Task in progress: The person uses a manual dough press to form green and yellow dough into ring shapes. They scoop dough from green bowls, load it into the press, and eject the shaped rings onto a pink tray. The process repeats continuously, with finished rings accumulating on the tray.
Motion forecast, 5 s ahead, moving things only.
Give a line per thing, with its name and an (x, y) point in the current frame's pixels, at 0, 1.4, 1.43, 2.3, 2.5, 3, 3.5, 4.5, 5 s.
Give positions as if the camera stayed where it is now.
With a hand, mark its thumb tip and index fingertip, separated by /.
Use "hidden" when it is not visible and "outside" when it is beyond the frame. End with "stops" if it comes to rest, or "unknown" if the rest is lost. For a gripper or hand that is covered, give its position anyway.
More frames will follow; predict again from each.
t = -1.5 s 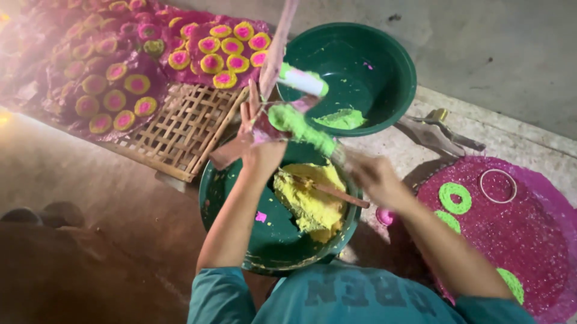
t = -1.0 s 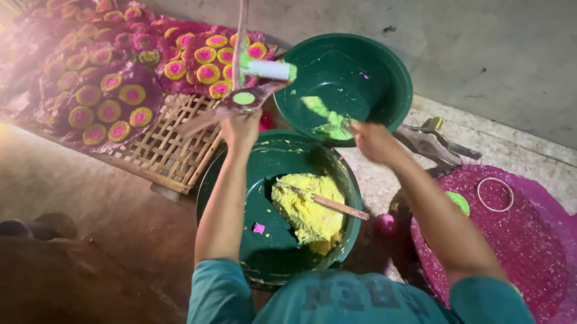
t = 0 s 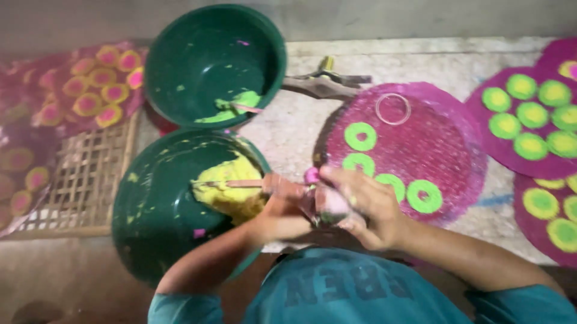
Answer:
wooden dough press with brass barrel: (323, 202) (429, 177) (429, 178) (355, 176) (368, 152) (344, 133) (340, 125) (476, 130) (513, 161)
thin white guide ring: (393, 109) (393, 109) (393, 109) (393, 109) (393, 109) (393, 109) (393, 109) (339, 163) (374, 157)
round pink tray: (404, 153) (367, 143) (368, 138) stops
left hand: (331, 224)/(334, 202) (320, 178)/(299, 154) (320, 177)/(305, 154) (288, 116)/(333, 105) (301, 112)/(325, 96) (277, 101)/(286, 99) (276, 85)/(288, 86) (339, 182)/(336, 132) (373, 177)/(381, 126)
right hand: (351, 224)/(352, 193) (432, 233)/(410, 199) (432, 233)/(411, 200) (413, 190)/(378, 219) (416, 162)/(392, 193) (374, 139)/(370, 171) (369, 138)/(376, 163) (523, 162)/(452, 156) (567, 205)/(489, 180)

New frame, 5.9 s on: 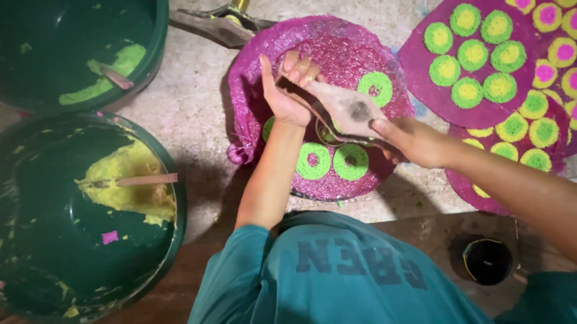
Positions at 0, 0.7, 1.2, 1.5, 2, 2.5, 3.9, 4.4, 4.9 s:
wooden dough press with brass barrel: (344, 112) (341, 106) (413, 74) (450, 94) (380, 102) (252, 302) outside outside outside
wooden spatula with green dough: (114, 76) (114, 76) (114, 76) (114, 76) (114, 76) (114, 76) (137, 23) (114, 42) (12, 72)
thin white guide ring: (334, 131) (334, 131) (334, 131) (337, 128) (289, 82) (294, 73) stops
left hand: (261, 58)/(286, 74) (259, 47)/(284, 65) (340, 81)/(343, 67) (336, 153)/(342, 97) (333, 137)/(336, 69) (257, 287)/(273, 257) (40, 72)/(14, 62) outside (33, 155)/outside
right hand: (378, 121)/(388, 153) (369, 117)/(376, 138) (443, 100)/(434, 119) (493, 132)/(437, 131) (407, 159)/(397, 151) (311, 322)/(310, 261) (166, 13)/(169, 15) (128, 37)/(124, 39) (47, 64)/(30, 54)

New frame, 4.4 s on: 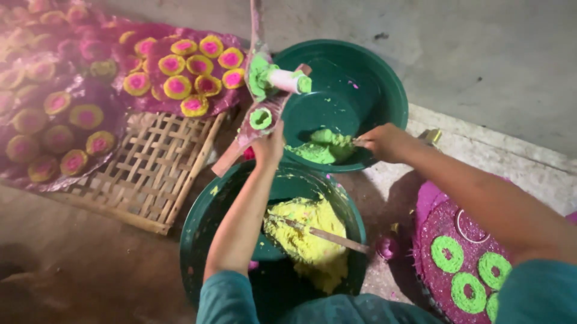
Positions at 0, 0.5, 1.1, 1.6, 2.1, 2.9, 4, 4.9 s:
wooden dough press with brass barrel: (261, 108) (310, 182) (312, 211) (309, 209) (303, 189) (234, 121) outside (519, 318)
wooden spatula with green dough: (353, 142) (399, 172) (394, 240) (424, 246) (366, 202) (347, 153) (400, 176) (400, 176)
round pink tray: (482, 257) (482, 257) (482, 257) (482, 257) (482, 257) (482, 257) (482, 257) (430, 245)
left hand: (280, 118)/(261, 103) (321, 202)/(315, 162) (311, 226)/(312, 187) (317, 216)/(319, 188) (310, 188)/(304, 165) (253, 138)/(238, 119) outside (367, 239)/(365, 226)
right hand: (364, 144)/(355, 142) (419, 178)/(402, 163) (387, 252)/(374, 238) (444, 261)/(410, 242) (396, 237)/(383, 206) (365, 171)/(357, 161) outside/(522, 323) outside

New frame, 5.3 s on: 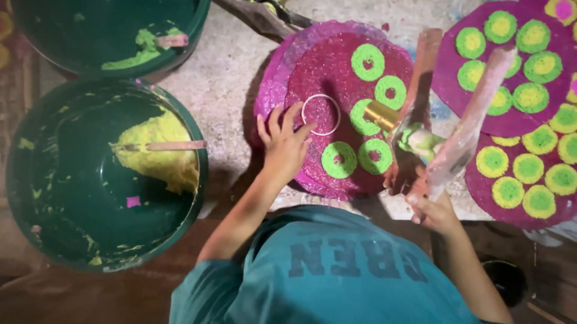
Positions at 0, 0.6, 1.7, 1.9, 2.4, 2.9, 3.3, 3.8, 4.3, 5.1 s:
wooden dough press with brass barrel: (426, 142) (446, 148) (431, 147) (408, 144) (359, 110) (337, 102) (321, 95) (393, 93) (453, 104) (346, 97)
thin white guide ring: (321, 114) (309, 121) (319, 127) (318, 128) (304, 125) (304, 125) (304, 125) (304, 125) (317, 120) (303, 95)
round pink tray: (341, 110) (340, 116) (330, 117) stops
left hand: (310, 142)/(316, 126) (278, 142)/(276, 127) (315, 150)/(305, 103) (324, 137)/(303, 86) (277, 65)/(287, 56) (261, 66)/(273, 62) (246, 48)/(258, 46) (285, 81)/(320, 70) (318, 145)/(318, 93) (248, 28)/(291, 24)
right hand: (415, 200)/(405, 174) (427, 201)/(413, 172) (416, 199)/(411, 168) (409, 197)/(398, 174) (404, 125)/(385, 156) (370, 116)/(378, 151) (350, 117)/(356, 139) (421, 112)/(417, 135) (499, 144)/(433, 127) (384, 105)/(372, 135)

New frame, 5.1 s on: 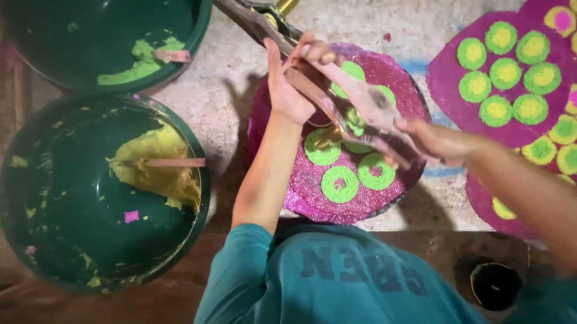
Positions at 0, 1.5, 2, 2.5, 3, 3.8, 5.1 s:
wooden dough press with brass barrel: (359, 112) (338, 64) (415, 79) (477, 131) (454, 132) (224, 299) (92, 144)
wooden spatula with green dough: (169, 56) (169, 56) (169, 56) (169, 56) (169, 56) (169, 56) outside
thin white guide ring: (320, 112) (320, 112) (318, 114) (291, 133) (293, 136) (260, 147) (260, 147)
left hand: (262, 40)/(308, 38) (262, 30)/(289, 27) (331, 127)/(303, 82) (300, 148)/(277, 94) (288, 130)/(264, 96) (220, 281)/(232, 255) (116, 169)/(113, 163)
right hand: (396, 120)/(382, 149) (370, 78)/(373, 75) (441, 120)/(406, 117) (491, 183)/(449, 160) (460, 186)/(431, 173) (262, 314)/(275, 280) (239, 22)/outside

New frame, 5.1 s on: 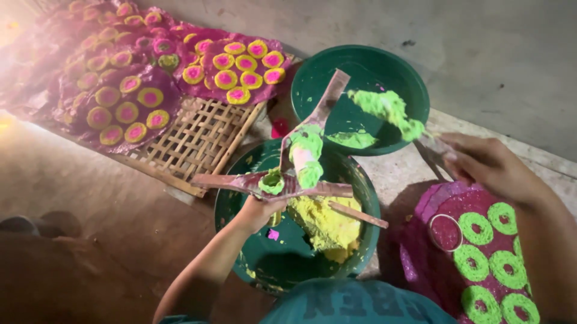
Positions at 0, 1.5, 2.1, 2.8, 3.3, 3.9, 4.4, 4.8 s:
wooden dough press with brass barrel: (287, 176) (318, 200) (283, 174) (284, 171) (307, 188) (315, 204) (280, 165) (280, 158)
wooden spatula with green dough: (424, 137) (379, 210) (322, 194) (343, 189) (355, 189) (368, 221) (328, 200) (324, 194)
left hand: (288, 199)/(288, 193) (328, 212)/(323, 181) (294, 189)/(287, 169) (301, 185)/(295, 165) (315, 207)/(305, 174) (323, 220)/(328, 190) (295, 174)/(281, 147) (291, 166)/(263, 141)
right hand: (447, 158)/(432, 139) (374, 226)/(348, 207) (362, 226)/(340, 201) (366, 215)/(358, 193) (387, 203)/(362, 192) (360, 227)/(349, 209) (351, 222)/(334, 196) (351, 214)/(334, 191)

